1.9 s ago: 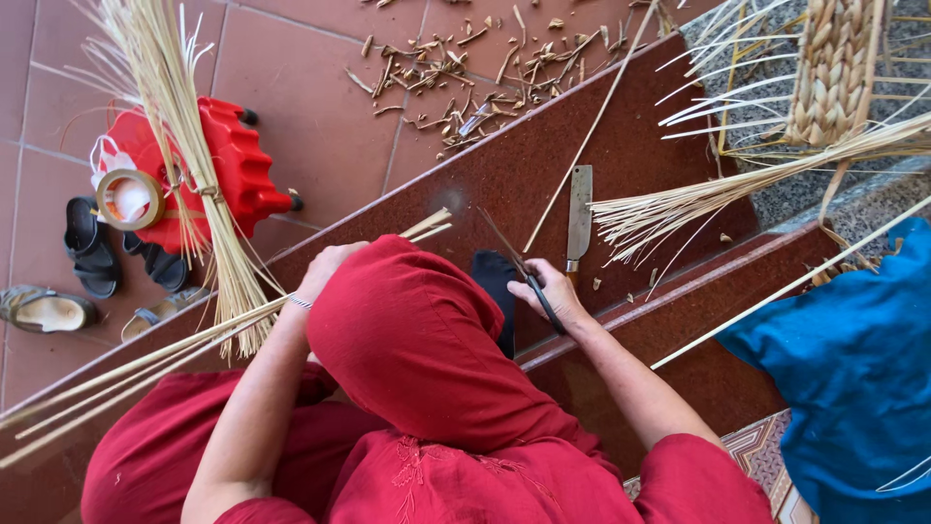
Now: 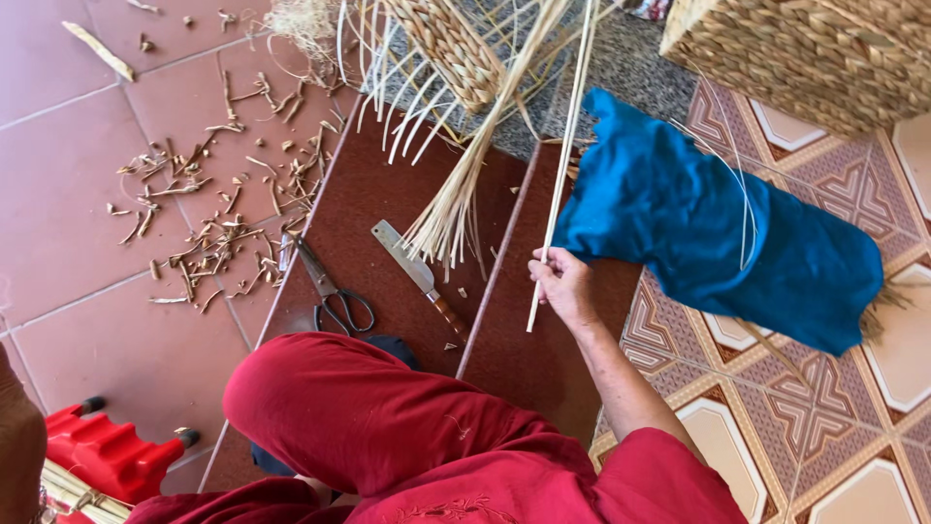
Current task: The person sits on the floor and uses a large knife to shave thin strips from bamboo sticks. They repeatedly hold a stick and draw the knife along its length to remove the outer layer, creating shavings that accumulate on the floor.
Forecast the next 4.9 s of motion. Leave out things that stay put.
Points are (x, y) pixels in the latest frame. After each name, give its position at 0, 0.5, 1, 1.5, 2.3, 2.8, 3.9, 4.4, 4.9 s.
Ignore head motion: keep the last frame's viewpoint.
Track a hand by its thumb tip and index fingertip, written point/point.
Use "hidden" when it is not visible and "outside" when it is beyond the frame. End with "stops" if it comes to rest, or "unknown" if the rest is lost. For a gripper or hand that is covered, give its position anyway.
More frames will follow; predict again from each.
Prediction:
large knife with wooden handle: (419, 277) (419, 277) (419, 277) (419, 277) (429, 249) hidden (401, 122) (408, 134) (405, 211)
pair of long pale bamboo strips: (564, 153) (574, 182) (593, 188) (710, 164) (594, 246) stops
right hand: (530, 264)/(531, 256) (547, 260)/(549, 260) (547, 267)/(549, 271) (681, 285)/(690, 282) (424, 283)/(427, 268) (472, 267)/(481, 256) (414, 131)/(391, 181) (418, 120)/(363, 161) (373, 287)/(366, 269)

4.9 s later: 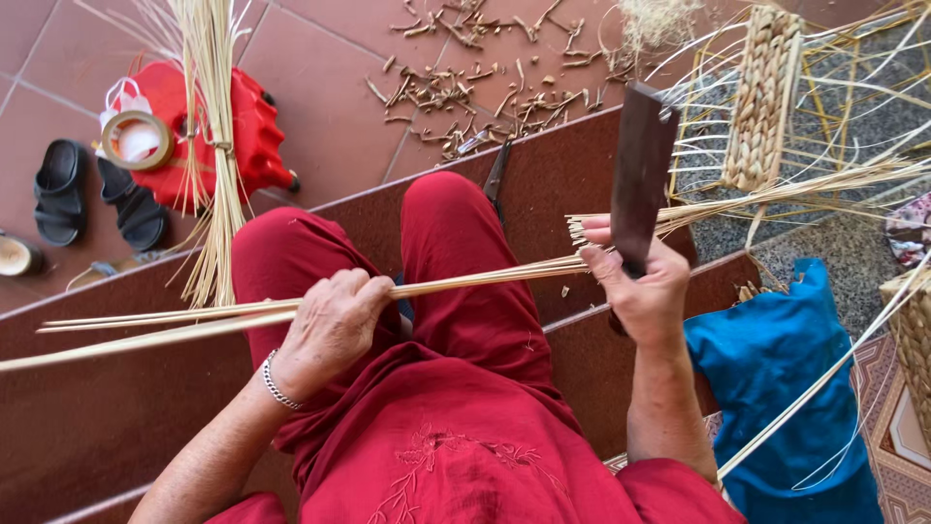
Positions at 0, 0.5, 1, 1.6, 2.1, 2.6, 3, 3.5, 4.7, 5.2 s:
large knife with wooden handle: (634, 218) (563, 247) (574, 277) (695, 290) (658, 430) (714, 332) (578, 164) (613, 38) (431, 155) (466, 123)
small bunch of bamboo sticks: (335, 301) (335, 184) (424, 149) (702, 255) (679, 332) (713, 277) stops
single thin bamboo stick: hidden hidden hidden (423, 181) (424, 144) (366, 144) (369, 159) (487, 105) (495, 47) (479, 96)
left hand: (382, 298)/(386, 292) (481, 254)/(486, 247) (524, 292)/(535, 284) (486, 262)/(517, 247) (420, 152)/(421, 150) (452, 137)/(443, 134) (424, 132)/(432, 124) (326, 223)/(341, 218) (337, 266)/(348, 253) (289, 306)/(303, 293)
right hand: (587, 244)/(591, 228) (559, 281)/(561, 254) (562, 307)/(548, 307) (655, 288)/(653, 287) (632, 421)/(636, 421) (731, 355)/(701, 323) (583, 178)/(583, 138) (613, 18)/(609, 14) (440, 151)/(429, 132) (476, 119)/(467, 102)

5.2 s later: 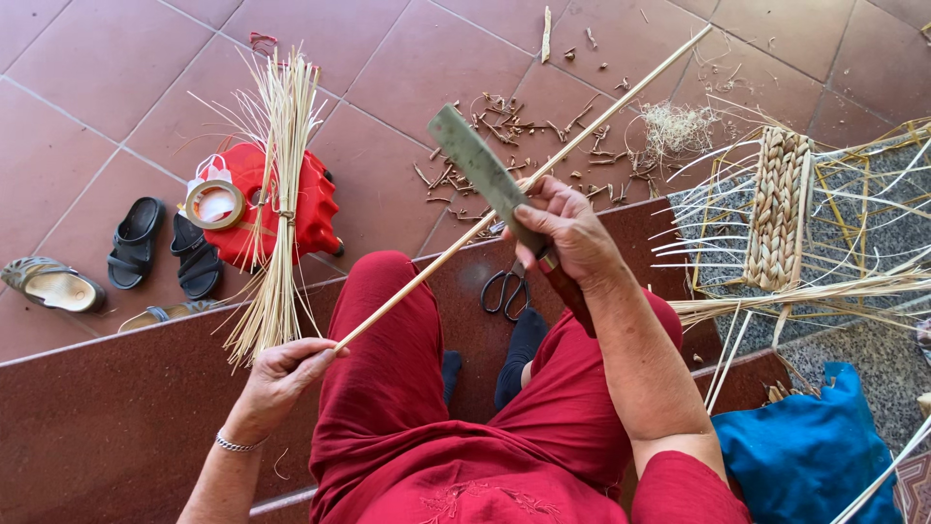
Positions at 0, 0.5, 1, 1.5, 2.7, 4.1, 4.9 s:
large knife with wooden handle: (512, 211) (464, 240) (519, 196) (598, 157) (427, 297) (499, 207) (472, 223)
single thin bamboo stick: (521, 189) (461, 227) (412, 278) (361, 271) (504, 151) (465, 219) (384, 293)
left hand: (327, 357)/(340, 346) (396, 297)/(400, 285) (365, 323)/(372, 314) (329, 314)/(334, 313) (404, 298)/(412, 290) (256, 402)/(263, 399) (372, 316)/(378, 307)
right hand: (519, 209)/(512, 194) (471, 232)/(466, 216) (527, 191)/(520, 180) (597, 149)/(584, 138) (431, 290)/(416, 268) (504, 203)/(497, 185) (474, 222)/(467, 211)

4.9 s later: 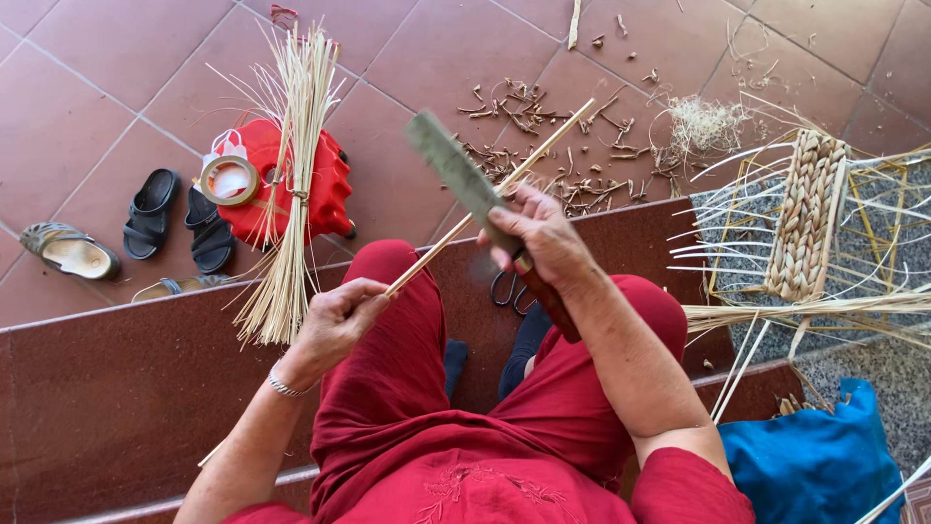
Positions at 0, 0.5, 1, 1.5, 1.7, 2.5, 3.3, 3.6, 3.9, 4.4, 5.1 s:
large knife with wooden handle: (492, 215) (566, 170) (459, 258) (491, 204) (437, 275) (452, 257) (436, 287) (455, 254) (450, 252) (466, 226) (480, 205)
single thin bamboo stick: (400, 281) (344, 313) (459, 196) (509, 160) (491, 153) (509, 145) (497, 146) (506, 154) (500, 155) (493, 165) (499, 176)
left hand: (386, 303)/(393, 295) (318, 338)/(328, 331) (393, 275)/(402, 263) (376, 304)/(384, 301) (400, 282)/(411, 285) (402, 293)/(414, 291) (390, 301)/(405, 302) (389, 312)/(405, 317) (381, 313)/(398, 321) (365, 334)/(381, 339) (358, 351)/(375, 354)
right hand: (494, 215)/(487, 203) (573, 160)/(565, 151) (464, 243)/(447, 212) (500, 210)/(489, 175) (444, 270)/(423, 233) (456, 263)/(437, 229) (445, 280)/(427, 244) (461, 257)/(443, 230) (459, 254)/(441, 223) (476, 232)/(460, 194) (488, 209)/(473, 194)

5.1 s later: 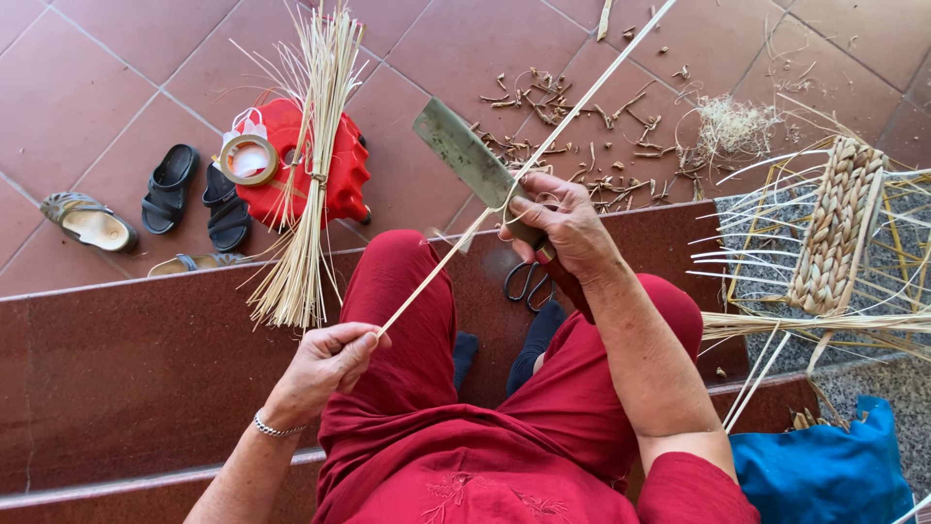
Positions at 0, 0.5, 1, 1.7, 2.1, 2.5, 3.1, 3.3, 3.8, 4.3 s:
large knife with wooden handle: (503, 198) (523, 179) (479, 236) (467, 247) (480, 222) (510, 194) (499, 213) (464, 252) (489, 220) (564, 174)
single thin bamboo stick: (524, 169) (507, 173) (524, 132) (538, 144) (496, 188) (466, 236) (452, 235) (461, 237) (425, 284) (386, 328)
left hand: (372, 338)/(388, 343) (354, 350)/(369, 356) (424, 272)/(433, 266) (420, 290)/(434, 288) (410, 308)/(423, 306) (389, 336)/(402, 334) (411, 294)/(421, 289) (417, 291)/(428, 286) (399, 317)/(410, 310) (382, 340)/(392, 332)
right hand: (512, 202)/(497, 186) (539, 186)/(522, 163) (484, 240)/(465, 199) (479, 247)/(463, 212) (497, 222)/(486, 194) (519, 204)/(508, 174) (505, 220)/(488, 188) (476, 251)/(459, 226) (499, 222)/(483, 188) (564, 175)/(553, 140)

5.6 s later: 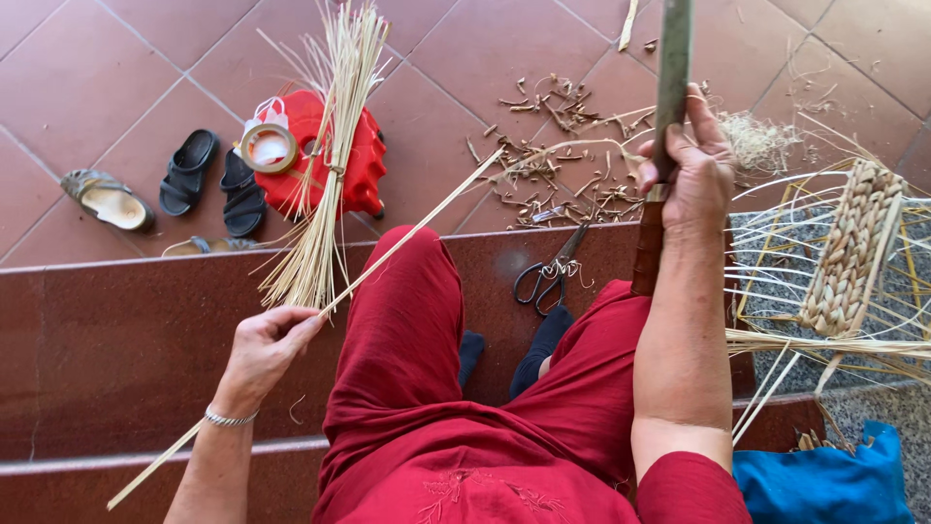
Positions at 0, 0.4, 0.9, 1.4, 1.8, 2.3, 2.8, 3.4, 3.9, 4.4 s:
large knife with wooden handle: (666, 131) (535, 195) (507, 208) (526, 184) (586, 169) (486, 213) (483, 221) (530, 180) (553, 162) (457, 247)
single thin bamboo stick: (313, 320) (339, 306) (382, 294) (376, 291) (362, 287) (396, 291) (383, 299) (379, 307) (358, 286) (430, 236)
left hand: (318, 321)/(323, 314) (347, 304)/(353, 299) (375, 298)/(389, 298) (371, 300)/(380, 292) (364, 291)/(370, 283) (386, 306)/(395, 295) (374, 314)/(381, 305) (358, 331)/(366, 319) (359, 291)/(365, 288) (409, 260)/(422, 258)
right hand: (674, 122)/(692, 80) (544, 183)/(530, 165) (516, 204)/(488, 157) (541, 167)/(540, 122) (598, 134)/(579, 123) (495, 212)/(481, 182) (496, 219)/(480, 184) (536, 182)/(521, 151) (567, 164)/(549, 133) (461, 241)/(450, 198)

